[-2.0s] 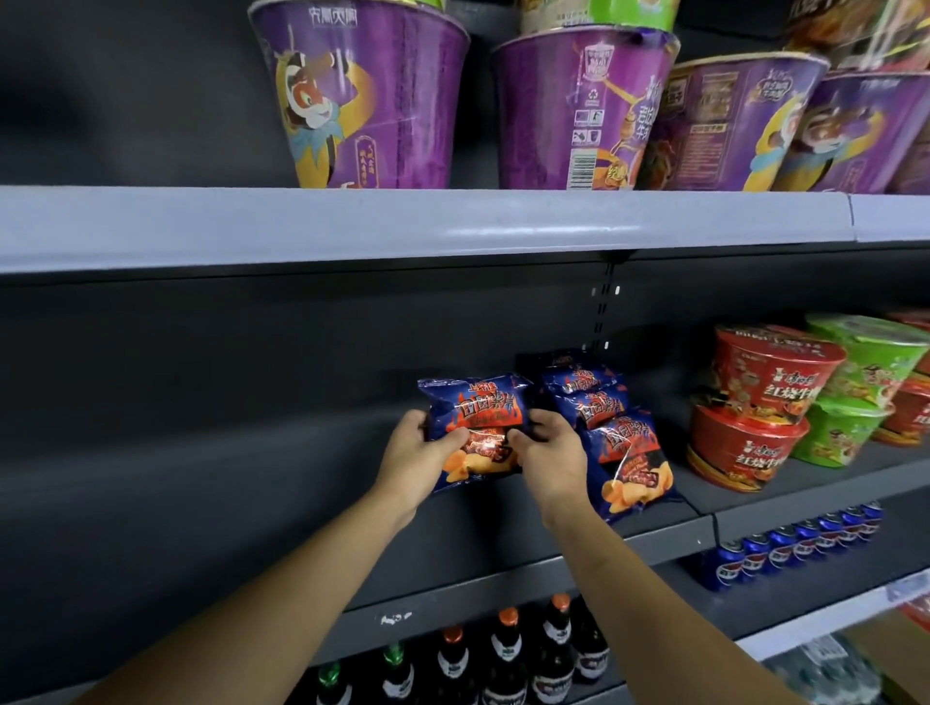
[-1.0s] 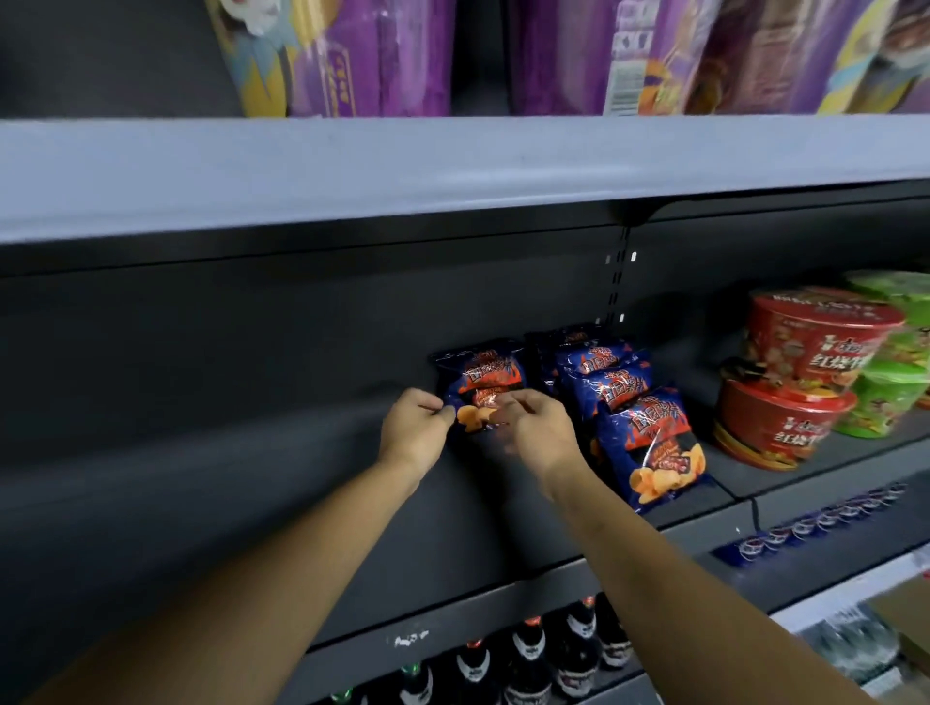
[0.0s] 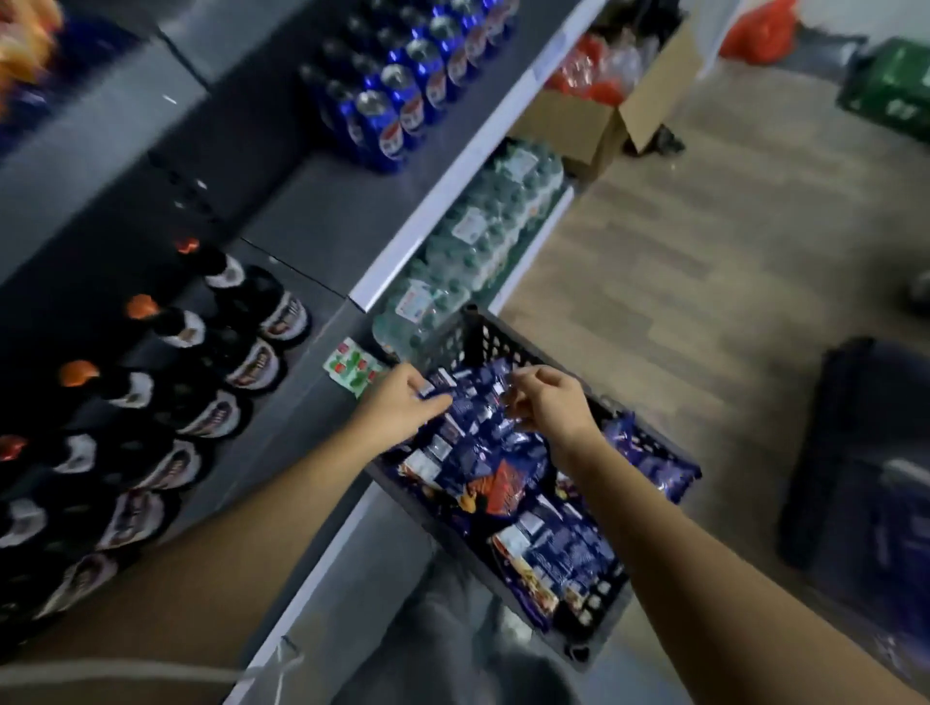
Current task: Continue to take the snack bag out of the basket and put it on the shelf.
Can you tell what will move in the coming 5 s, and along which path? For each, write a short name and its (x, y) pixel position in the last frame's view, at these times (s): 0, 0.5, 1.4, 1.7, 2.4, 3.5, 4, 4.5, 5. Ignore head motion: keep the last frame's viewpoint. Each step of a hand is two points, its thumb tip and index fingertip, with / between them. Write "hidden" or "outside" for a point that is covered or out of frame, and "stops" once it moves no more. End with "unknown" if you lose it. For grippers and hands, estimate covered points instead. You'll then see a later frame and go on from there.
blue snack bag: hidden (429, 416) (238, 187) outside hidden outside outside outside outside
left hand: (450, 398)/(423, 393) (398, 436)/(400, 407) (202, 187)/(176, 145) outside unknown
right hand: (515, 379)/(510, 387) (483, 431)/(480, 430) (327, 182)/(316, 192) outside unknown

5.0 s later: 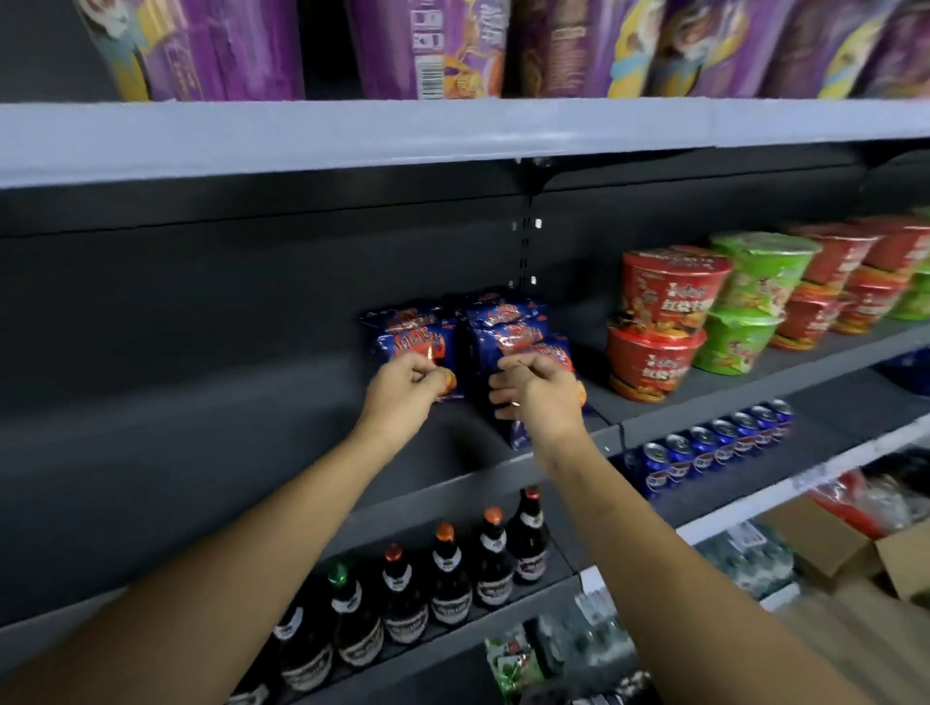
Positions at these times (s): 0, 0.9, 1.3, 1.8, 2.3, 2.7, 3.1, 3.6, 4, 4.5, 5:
blue snack bag: hidden outside outside (674, 701) (605, 500) (442, 372) (385, 346) (370, 323) (383, 349) (398, 343) (411, 376)
left hand: (440, 376)/(441, 383) outside outside outside/(653, 683) (598, 525)/(584, 491) (429, 401)/(417, 380) (405, 343)/(385, 345) (364, 333)/(346, 309) (320, 305)/(364, 335) (364, 334)/(374, 339) (401, 396)/(394, 385)
right hand: (512, 373)/(500, 370) outside outside (694, 702)/outside (633, 491)/(620, 481) (468, 362)/(476, 353) (435, 309)/(398, 325) (409, 343)/(416, 354) (426, 338)/(426, 334) (417, 349)/(428, 350) (435, 371)/(461, 346)

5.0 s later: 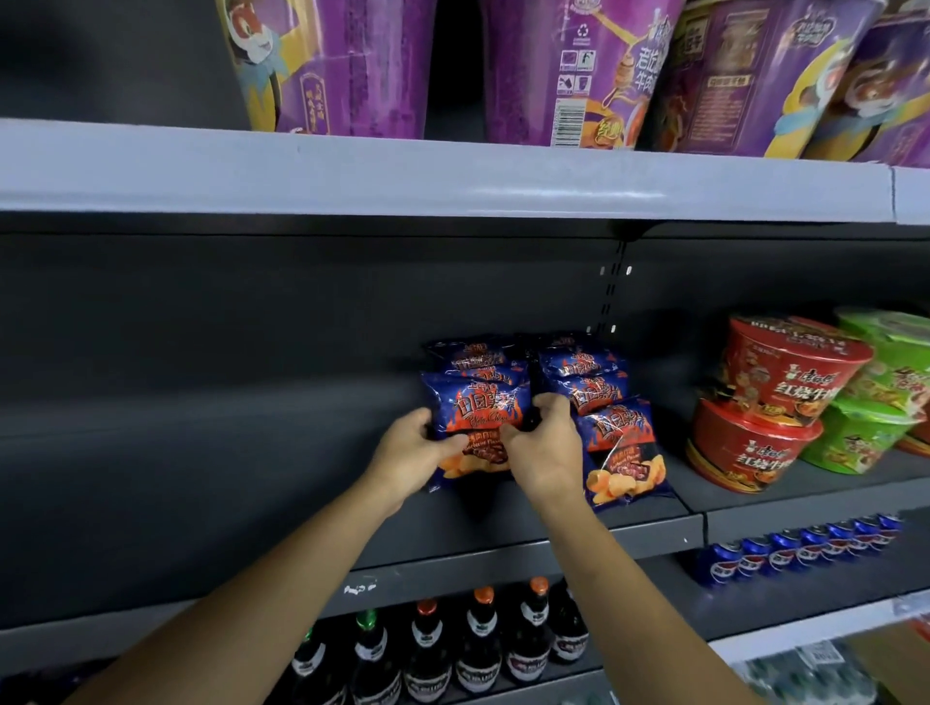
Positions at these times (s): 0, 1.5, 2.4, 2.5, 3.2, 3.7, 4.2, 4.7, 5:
blue snack bag: (477, 422) (497, 453) stops
blue snack bag: hidden outside outside outside (728, 589) (551, 405) (472, 364) (474, 373) (501, 414)
left hand: (463, 443)/(457, 428) outside outside outside (704, 621)/(683, 562) (516, 430)/(508, 394) (499, 397)/(488, 373) (476, 396)/(464, 360) (431, 350)/(450, 361)
right hand: (505, 423)/(535, 398) outside outside outside (751, 601)/(740, 585) (583, 405)/(576, 394) (532, 371)/(491, 378) (531, 379)/(557, 365) (530, 418)/(579, 384)

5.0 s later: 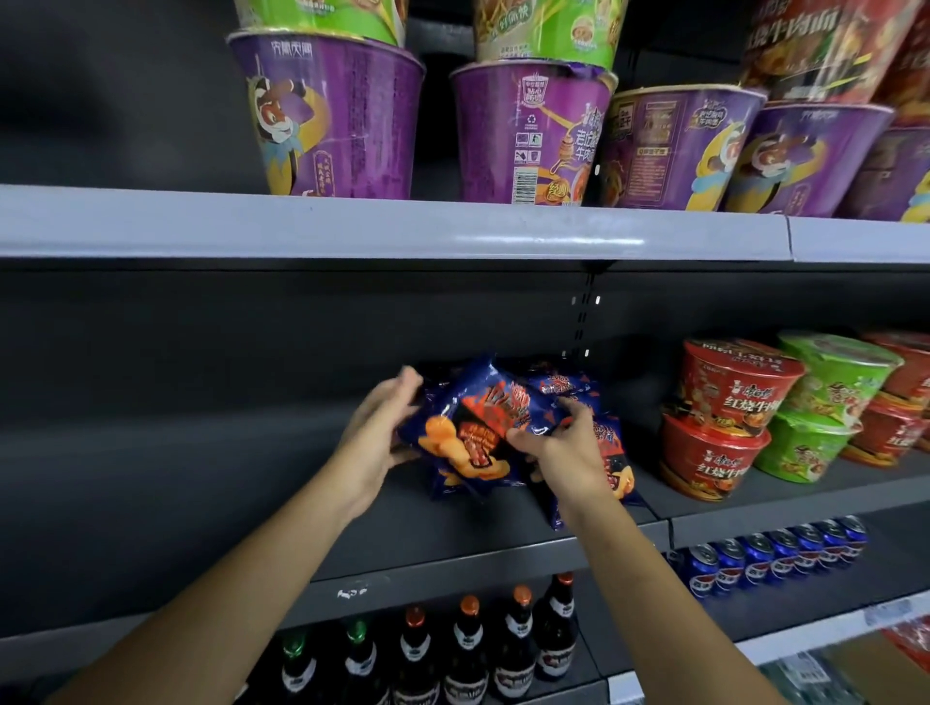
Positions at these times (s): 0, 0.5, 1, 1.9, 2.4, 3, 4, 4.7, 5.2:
blue snack bag: (480, 426) (479, 475) (488, 479) stops
blue snack bag: hidden hidden hidden outside outside outside (588, 517) (381, 414) (336, 431)
left hand: (417, 369)/(434, 381) (457, 482)/(444, 474) (436, 432)/(432, 444) outside outside outside (562, 529)/(545, 497) (376, 419)/(369, 401) (304, 390)/(283, 365)
right hand: (507, 431)/(551, 400) (522, 453)/(535, 421) (548, 442)/(540, 431) outside outside outside (631, 515)/(612, 506) (435, 397)/(421, 393) (377, 412)/(386, 373)

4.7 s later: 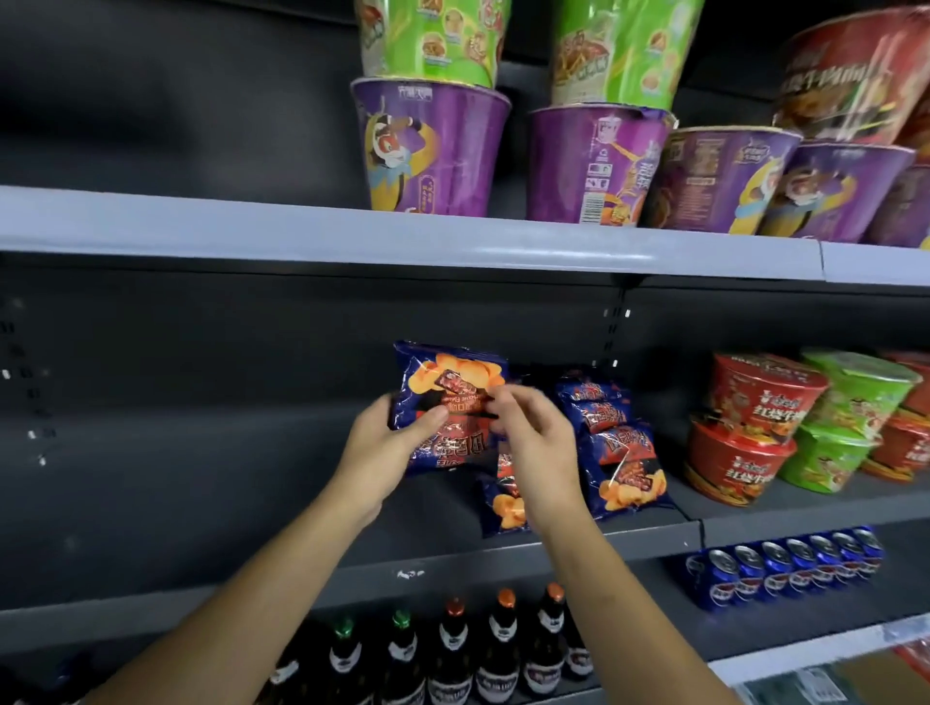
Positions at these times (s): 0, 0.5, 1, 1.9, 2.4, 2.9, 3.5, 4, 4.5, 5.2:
blue snack bag: (450, 407) (407, 423) (381, 391) (401, 411) (412, 410) (413, 399) stops
left hand: (446, 411)/(436, 396) (384, 383)/(359, 361) (364, 397)/(360, 381) (392, 423)/(384, 416) (406, 417)/(381, 415) (429, 406)/(429, 420) outside outside outside outside
right hand: (502, 393)/(487, 389) (442, 406)/(449, 372) (408, 391)/(462, 391) (420, 414)/(438, 397) (421, 420)/(437, 402) (479, 423)/(462, 417) outside outside outside outside

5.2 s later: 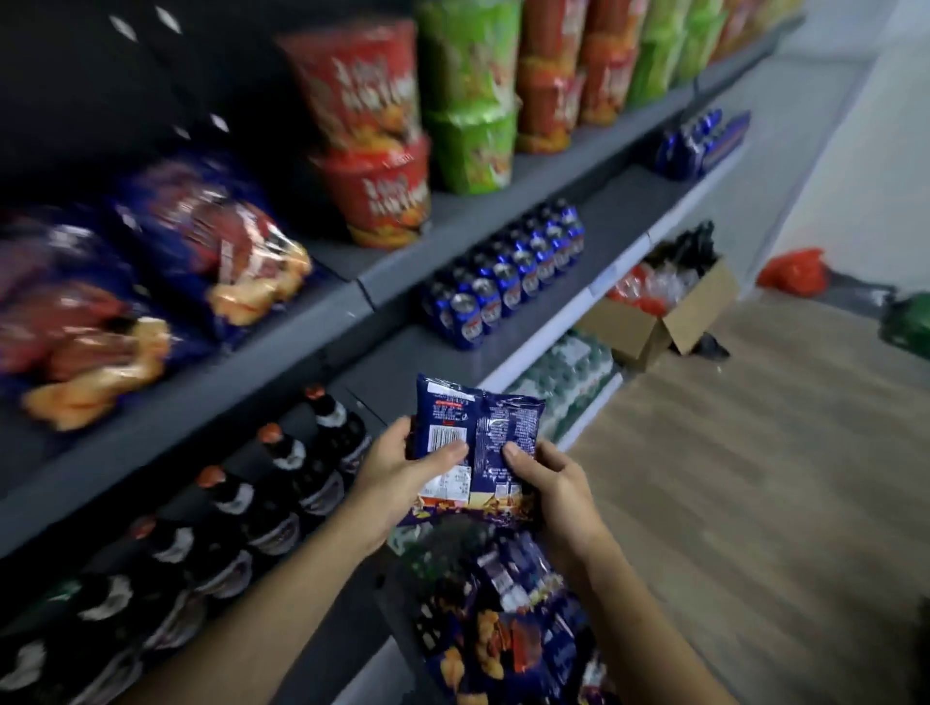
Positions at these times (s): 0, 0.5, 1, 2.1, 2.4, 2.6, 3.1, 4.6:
blue snack bag: (477, 452) (35, 344) outside outside outside outside outside hidden
left hand: (467, 447)/(454, 425) outside outside outside outside outside outside (441, 468)/(433, 498)
right hand: (496, 456)/(492, 447) (39, 324)/(55, 301) outside outside outside outside outside (535, 471)/(526, 475)

